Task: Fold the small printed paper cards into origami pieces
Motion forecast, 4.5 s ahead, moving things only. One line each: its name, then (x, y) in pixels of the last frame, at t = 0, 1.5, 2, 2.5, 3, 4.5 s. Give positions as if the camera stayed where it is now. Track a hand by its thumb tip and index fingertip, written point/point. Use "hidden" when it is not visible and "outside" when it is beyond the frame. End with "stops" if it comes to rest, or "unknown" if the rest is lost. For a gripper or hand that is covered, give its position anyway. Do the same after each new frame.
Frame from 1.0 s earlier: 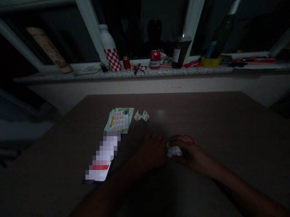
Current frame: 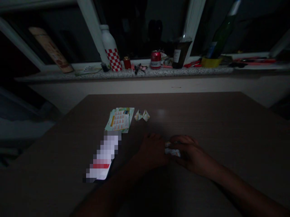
small folded printed paper card: (171, 151) (168, 147) (171, 144) (172, 146) (175, 146) (172, 148)
left hand: (172, 155)/(164, 147) (163, 152)/(165, 150) (168, 149)/(166, 150) (168, 150)/(165, 153) (166, 147)/(165, 148) (168, 149)/(167, 147)
right hand: (174, 157)/(166, 147) (174, 154)/(169, 154) (179, 152)/(175, 151) (180, 150)/(179, 154) (184, 148)/(184, 150) (177, 151)/(176, 152)

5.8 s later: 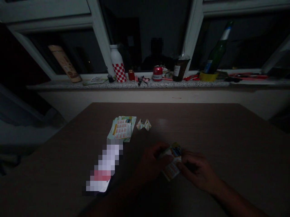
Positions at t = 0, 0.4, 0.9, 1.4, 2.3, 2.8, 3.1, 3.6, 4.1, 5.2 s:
small folded printed paper card: (172, 162) (173, 156) (174, 156) (176, 153) (176, 156) (177, 158) (175, 158) (173, 152) (178, 159) (177, 155)
left hand: (173, 158)/(171, 150) (168, 153)/(165, 141) (167, 160)/(171, 158) (166, 158)/(173, 150) (176, 159)/(174, 158) (175, 159)/(174, 158) (172, 156)/(170, 154) (162, 149)/(161, 148) (177, 163)/(176, 165) (170, 154)/(172, 151)
right hand: (178, 164)/(180, 171) (178, 159)/(181, 168) (178, 155)/(183, 167) (182, 155)/(180, 155) (181, 163)/(179, 161) (181, 164)/(179, 163) (181, 164)/(180, 165) (185, 161)/(185, 161) (183, 159)/(185, 161) (183, 151)/(181, 147)

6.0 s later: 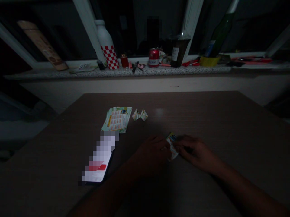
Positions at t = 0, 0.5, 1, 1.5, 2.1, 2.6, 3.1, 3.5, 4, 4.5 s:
left hand: (167, 158)/(171, 157) (161, 160)/(167, 159) (163, 160)/(169, 158) (165, 151)/(164, 151) (165, 147)/(162, 147) (164, 147)/(162, 146) (165, 146)/(162, 146) (165, 145)/(161, 146) (171, 154)/(161, 146) (166, 151)/(160, 148)
right hand: (177, 148)/(173, 151) (176, 152)/(171, 147) (176, 155)/(168, 150) (175, 155)/(168, 149) (176, 154)/(169, 147) (174, 154)/(170, 147) (175, 154)/(170, 146) (175, 155)/(168, 147) stops

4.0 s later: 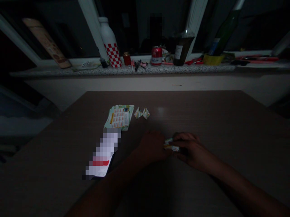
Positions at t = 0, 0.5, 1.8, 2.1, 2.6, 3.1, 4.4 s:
small folded printed paper card: (171, 146) (170, 147) (176, 148) (175, 149) (176, 149) (178, 147) (171, 139)
left hand: (172, 152)/(163, 145) (167, 149)/(161, 146) (173, 150)/(172, 149) (175, 153)/(174, 151) (174, 151)/(173, 150) (167, 149)/(165, 147) (173, 144)/(172, 140)
right hand: (176, 153)/(168, 145) (177, 154)/(169, 145) (180, 151)/(178, 151) (179, 154)/(177, 154) (180, 153)/(178, 152) (186, 145)/(185, 146) (182, 140)/(183, 146)

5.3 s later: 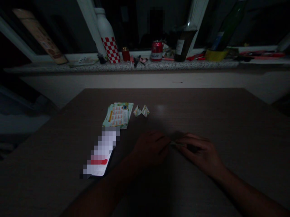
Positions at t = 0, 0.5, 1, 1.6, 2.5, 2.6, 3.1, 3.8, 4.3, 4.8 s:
small folded printed paper card: (176, 144) (175, 152) (173, 155) (171, 154) (171, 153) (172, 154) (176, 153) (178, 147) (175, 140) (173, 142)
left hand: (167, 146)/(170, 143) (167, 159)/(171, 153) (169, 166)/(169, 156) (164, 162)/(163, 156) (168, 147)/(168, 145) (169, 148)/(169, 148) (173, 152)/(173, 154) (174, 153)/(173, 154) (165, 144)/(166, 146) (169, 144)/(170, 143)
right hand: (178, 147)/(174, 143) (182, 156)/(174, 153) (180, 163)/(169, 154) (180, 162)/(170, 154) (174, 147)/(172, 149) (175, 148)/(175, 150) (177, 151)/(180, 154) (184, 146)/(186, 150) (185, 137)/(186, 140) (179, 146)/(175, 145)

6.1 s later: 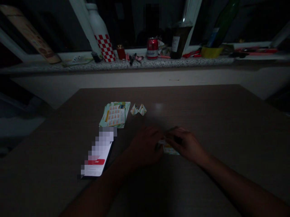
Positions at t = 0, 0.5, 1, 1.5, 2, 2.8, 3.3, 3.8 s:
left hand: (162, 147)/(164, 141) (163, 157)/(165, 146) (161, 155)/(161, 147) (160, 151)/(158, 151) (160, 148)/(157, 148) (161, 145)/(157, 146) stops
right hand: (167, 139)/(165, 138) (170, 156)/(165, 148) (170, 153)/(165, 149) (170, 152)/(165, 149) (169, 148)/(165, 149) (168, 146)/(165, 147) stops

